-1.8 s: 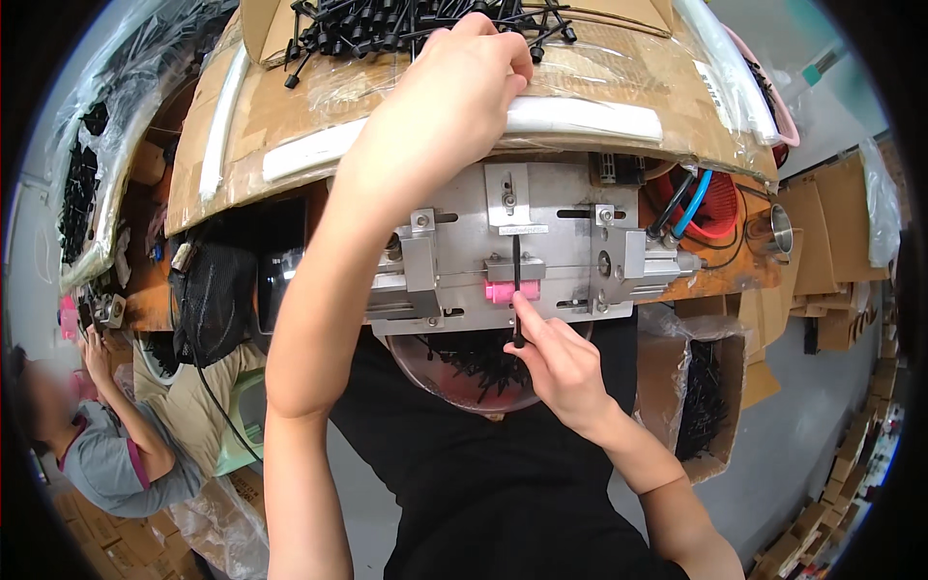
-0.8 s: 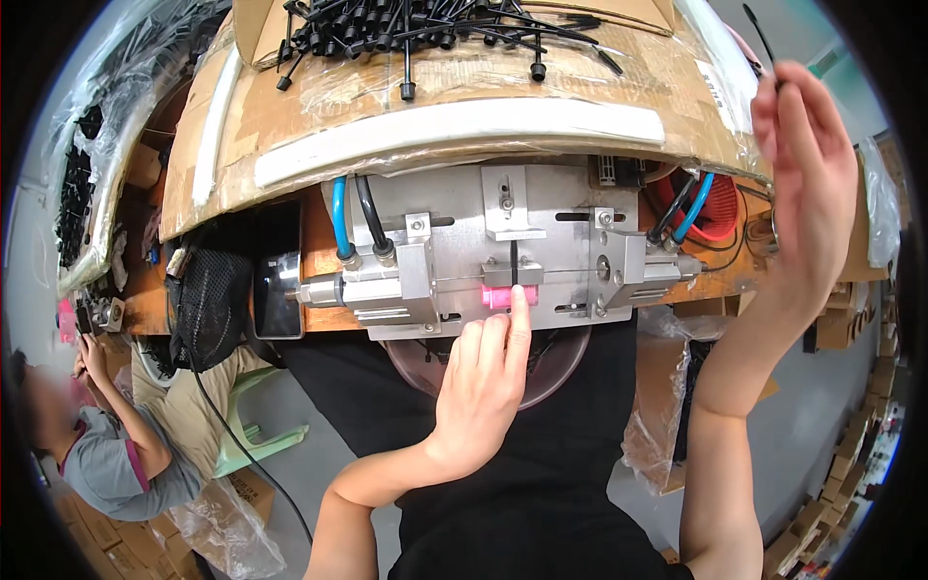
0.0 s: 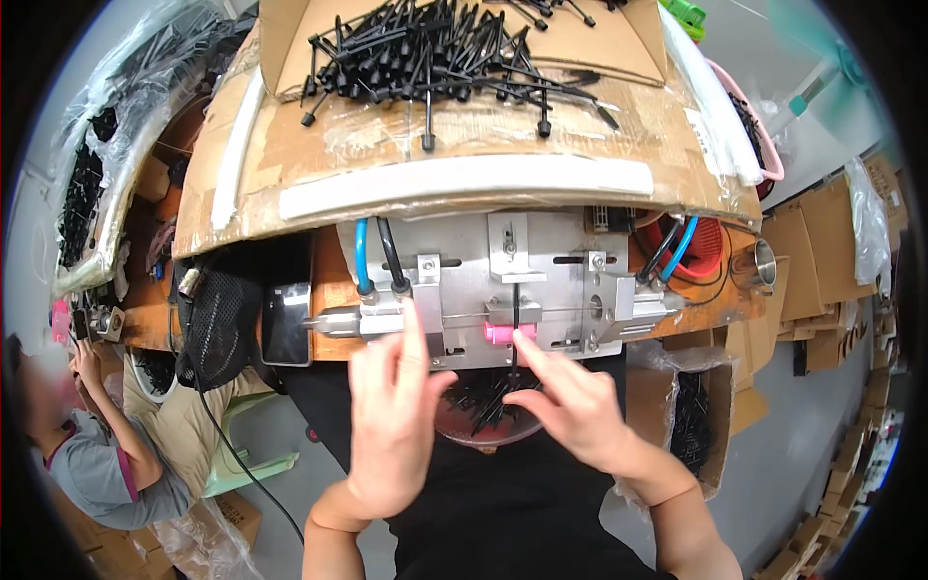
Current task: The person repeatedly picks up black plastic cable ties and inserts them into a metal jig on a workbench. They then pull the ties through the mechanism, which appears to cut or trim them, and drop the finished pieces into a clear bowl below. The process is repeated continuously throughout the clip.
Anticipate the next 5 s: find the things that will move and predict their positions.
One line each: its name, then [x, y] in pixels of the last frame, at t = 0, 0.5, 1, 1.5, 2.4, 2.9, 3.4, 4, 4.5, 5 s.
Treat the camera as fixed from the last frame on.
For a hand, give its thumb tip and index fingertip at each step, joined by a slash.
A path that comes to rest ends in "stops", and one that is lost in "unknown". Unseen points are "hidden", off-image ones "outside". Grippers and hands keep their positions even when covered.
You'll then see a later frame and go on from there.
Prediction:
black cable tie: hidden hidden hidden hidden hidden [458, 101] [444, 141] [516, 313] hidden hidden
black cable tie: hidden hidden hidden hidden hidden [552, 64] [716, 48] [742, 172] [512, 331] [516, 330]
black cable tie: hidden hidden hidden hidden hidden hidden hidden [455, 121] [440, 121] [451, 179]
black cable tie: hidden hidden hidden hidden hidden hidden [550, 128] [550, 128] [550, 128] [526, 127]
left hand: [436, 379]/[413, 299] [492, 73]/[495, 52] [450, 56]/[444, 39] [480, 96]/[492, 73] [423, 82]/[426, 65] [426, 153]/[430, 136] [425, 259]/[442, 220] [495, 383]/[517, 326] [405, 117]/[406, 106] [379, 167]/[402, 149]
right hand: [514, 393]/[517, 332] [603, 121]/[616, 116] [588, 90]/[586, 76] [566, 136]/[545, 126] [546, 35]/[525, 20] [602, 80]/[592, 69] [766, 82]/[732, 55] [740, 236]/[739, 212] [506, 384]/[512, 336] [554, 145]/[549, 124]

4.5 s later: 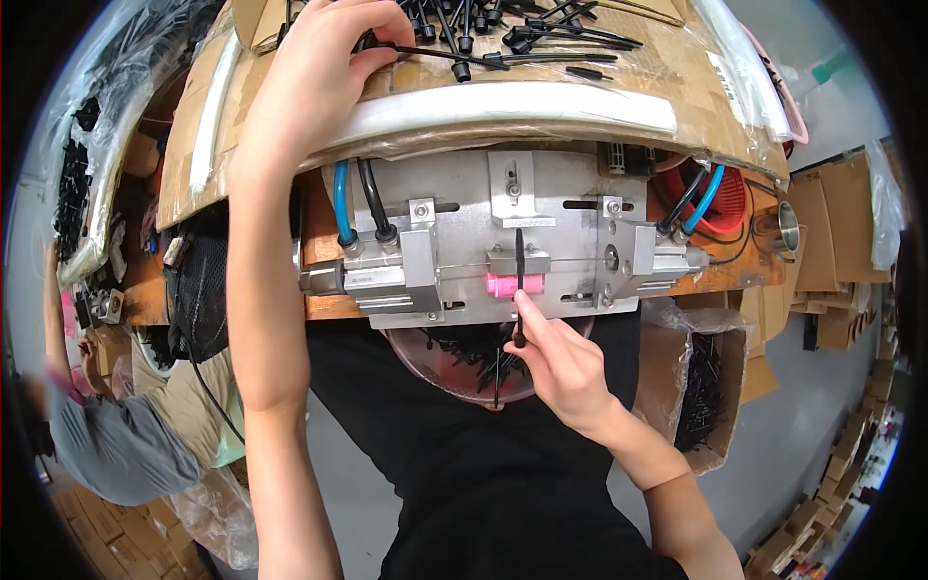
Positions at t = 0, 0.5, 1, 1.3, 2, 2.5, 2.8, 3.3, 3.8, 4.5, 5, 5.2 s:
black cable tie: [435, 54] [448, 113] [510, 272] [526, 266] hidden hidden hidden hidden hidden hidden hidden hidden
black cable tie: [551, 58] [534, 58] [735, 41] [782, 102] [524, 280] hidden hidden hidden hidden hidden hidden hidden
black cable tie: [448, 36] [448, 36] [448, 36] [448, 36] [477, 31] [523, 276] [519, 266] hidden hidden hidden hidden hidden
black cable tie: hidden hidden hidden hidden hidden hidden [698, 126] [525, 282] hidden hidden hidden hidden
black cable tie: hidden hidden hidden hidden hidden [469, 14] [469, 14] [475, 16] [526, 276] hidden hidden hidden
left hand: [396, 52]/[397, 40] [367, 104]/[391, 84] [504, 347]/[514, 291] [509, 341]/[528, 279] [474, 95]/[472, 67] [501, 354]/[525, 291] [504, 340]/[528, 271] [452, 52]/[459, 30] [501, 352]/[523, 298] [508, 35]/[508, 15] [482, 59]/[498, 41] [451, 104]/[461, 74]
right hand: [514, 341]/[520, 288] [566, 74]/[559, 51] [785, 103]/[752, 62] [806, 209]/[788, 147] [516, 342]/[523, 282] [558, 0]/outside [662, 236]/[680, 199] [514, 339]/[524, 285] [548, 12]/[546, 9] [521, 343]/[527, 294] [574, 270]/[577, 216] [556, 50]/[527, 25]

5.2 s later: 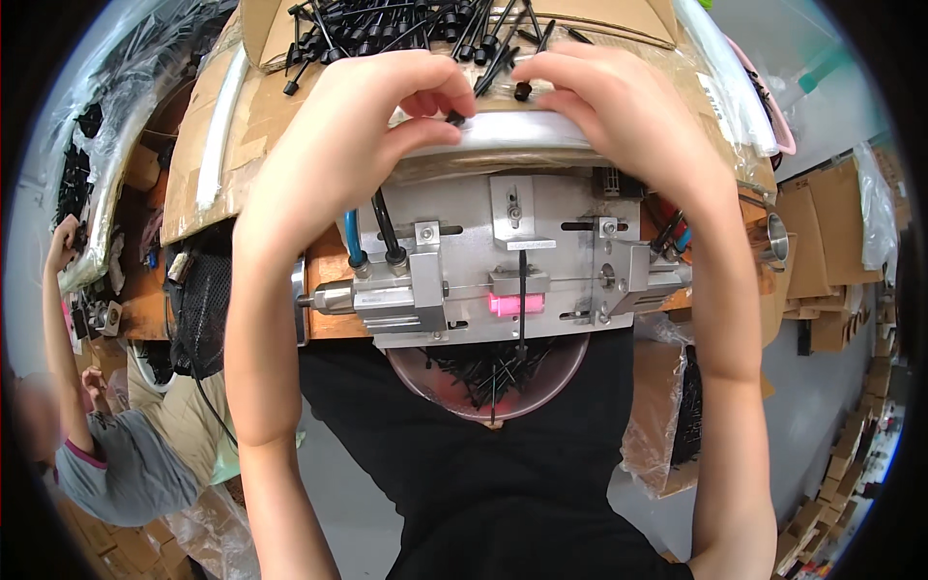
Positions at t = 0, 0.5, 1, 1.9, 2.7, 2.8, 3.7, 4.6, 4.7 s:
black cable tie: [484, 81] [519, 292] [525, 296] hidden hidden hidden hidden hidden hidden
black cable tie: [538, 52] [716, 64] [564, 298] hidden hidden hidden hidden hidden hidden
black cable tie: hidden [480, 69] [480, 69] [532, 286] hidden hidden hidden hidden hidden
black cable tie: hidden hidden hidden hidden [459, 65] [457, 78] [517, 289] hidden hidden
black cable tie: hidden hidden hidden hidden [550, 96] [550, 96] [704, 158] [521, 296] [521, 296]
left hand: [450, 135]/[459, 106] [503, 368]/[520, 307] [482, 148]/[498, 111] [512, 360]/[533, 299] [427, 105]/[445, 80] [421, 126]/[439, 102] [496, 367]/[524, 305] [435, 97]/[419, 94] [437, 96]/[421, 94]
right hand: [547, 80]/[520, 57] [741, 118]/[717, 79] [542, 361]/[557, 313] [612, 45]/[614, 37] [517, 357]/[519, 305] [527, 354]/[519, 302] [674, 254]/[680, 216] [538, 385]/[526, 375] [533, 385]/[524, 377]

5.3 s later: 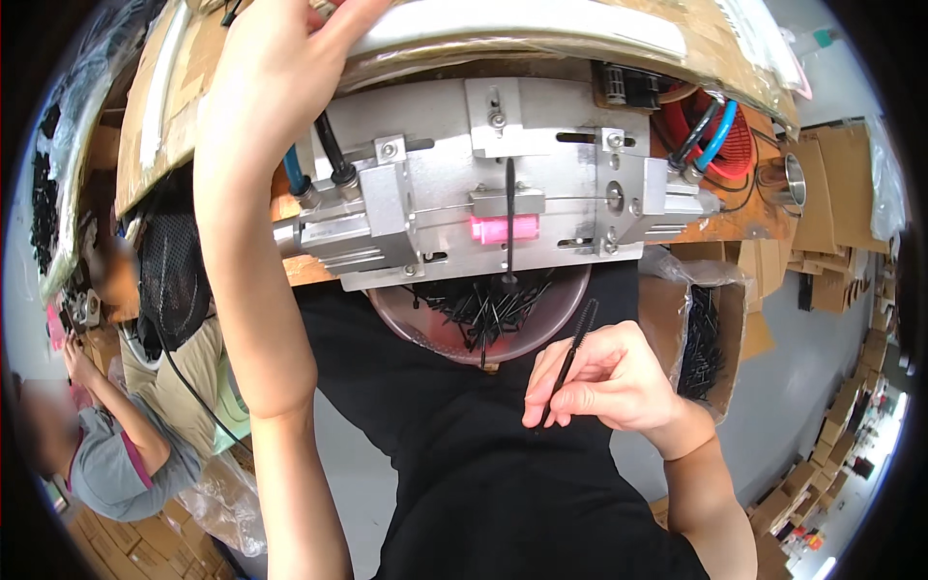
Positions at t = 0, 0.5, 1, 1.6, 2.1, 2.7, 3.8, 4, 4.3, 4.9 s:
black cable tie: hidden outside outside [494, 219] [499, 213] hidden hidden hidden hidden hidden
black cable tie: hidden hidden hidden hidden [732, 105] [507, 223] hidden hidden hidden hidden
black cable tie: hidden hidden hidden hidden hidden hidden hidden outside [452, 162] [507, 210]
black cable tie: hidden hidden hidden hidden hidden hidden hidden hidden outside [694, 90]
left hand: outside [375, 4]/outside [340, 40]/[345, 19] [488, 308]/[495, 235] [502, 295]/[519, 215] [398, 48]/outside outside outside [442, 280]/[469, 191] [488, 306]/[510, 221]
right hand: [548, 400]/[541, 405] [780, 200]/[782, 189] [695, 86]/[694, 68] unknown

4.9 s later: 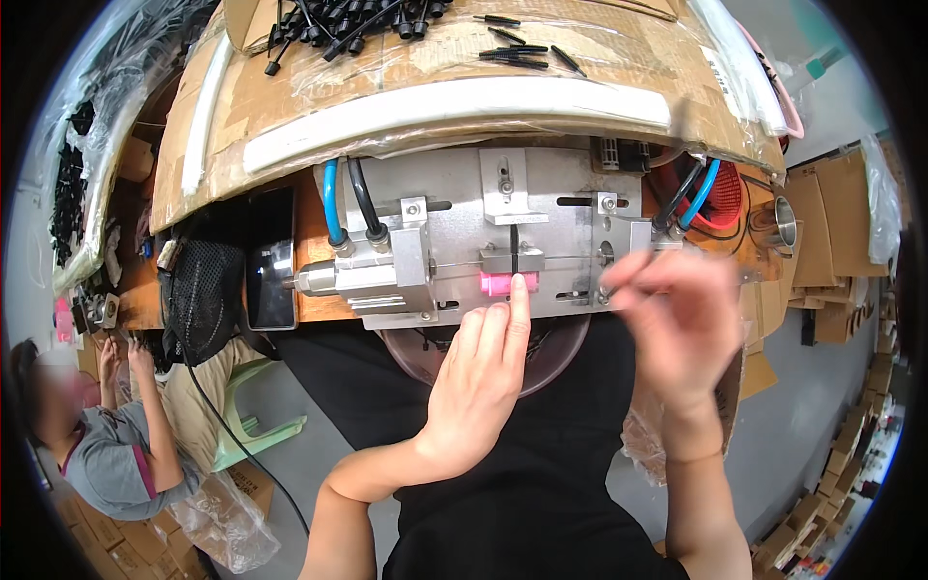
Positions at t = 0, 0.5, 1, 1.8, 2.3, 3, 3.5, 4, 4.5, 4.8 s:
black cable tie: [677, 159] [520, 274] hidden hidden hidden hidden hidden hidden hidden hidden
black cable tie: hidden hidden hidden outside [520, 263] [519, 292] hidden hidden hidden hidden
black cable tie: hidden hidden hidden outside [769, 49] [528, 280] [508, 289] hidden hidden hidden
black cable tie: hidden hidden hidden [342, 48] [342, 48] [352, 43] [436, 147] [516, 263] [525, 275] [525, 275]
black cable tie: hidden hidden hidden hidden hidden hidden hidden outside [719, 10] [736, 26]
black cable tie: hidden hidden hidden hidden hidden hidden hidden hidden [469, 48] [440, 81]
left hand: [494, 349]/[516, 274] [455, 355]/[463, 277] [305, 54]/[307, 38] [233, 8]/outside [507, 341]/[522, 277] [323, 93]/[336, 69] [457, 316]/[447, 241] [505, 336]/[523, 272] [471, 73]/[470, 51] [442, 183]/[463, 130]
right hand: [604, 297]/[633, 255] [510, 340]/[517, 274] outside outside [798, 117]/[772, 67] [527, 343]/[533, 290] [528, 102]/[517, 42] outside outside [760, 67]/[729, 34]

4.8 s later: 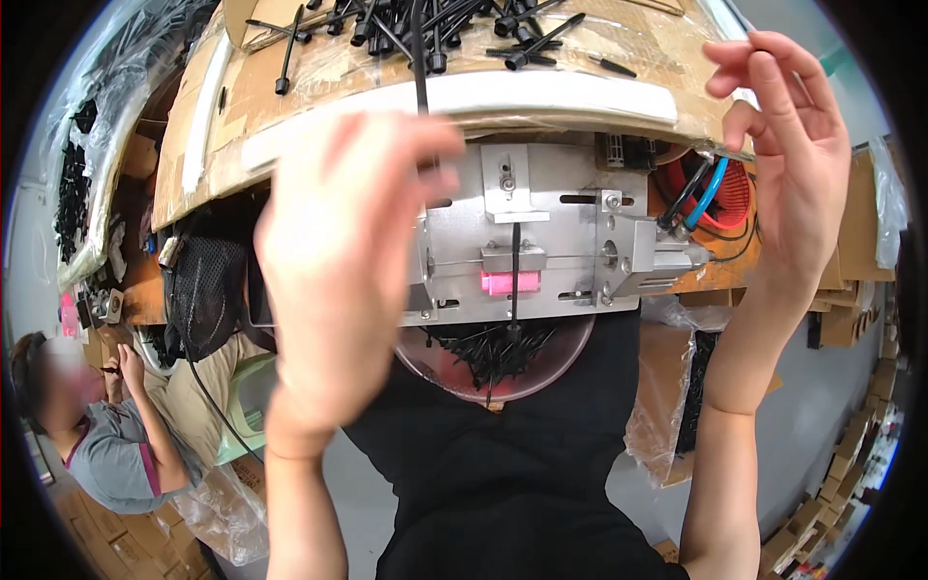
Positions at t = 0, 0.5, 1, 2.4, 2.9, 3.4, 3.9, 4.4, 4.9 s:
black cable tie: [737, 14] [791, 6] hidden [715, 333] [739, 239] [557, 286] [516, 278] [496, 284] hidden
black cable tie: [420, 80] [513, 265] [509, 287] hidden hidden hidden hidden hidden hidden
black cable tie: hidden hidden hidden [472, 353] [510, 261] [517, 275] hidden hidden hidden
black cable tie: hidden hidden hidden hidden hidden hidden [390, 28] [453, 213] [515, 262]
black cable tie: hidden hidden hidden hidden hidden hidden hidden [493, 17] [744, 123]
left hand: [429, 185]/[446, 130] [493, 345]/[513, 277] [503, 278]/[516, 174] [446, 369]/[432, 315] [522, 335]/[520, 272] [468, 190]/[454, 112] [389, 50]/[387, 32] [460, 326]/[461, 253] [500, 342]/[519, 274]
right hand: [762, 57]/[729, 23] [817, 39]/[771, 5] unknown

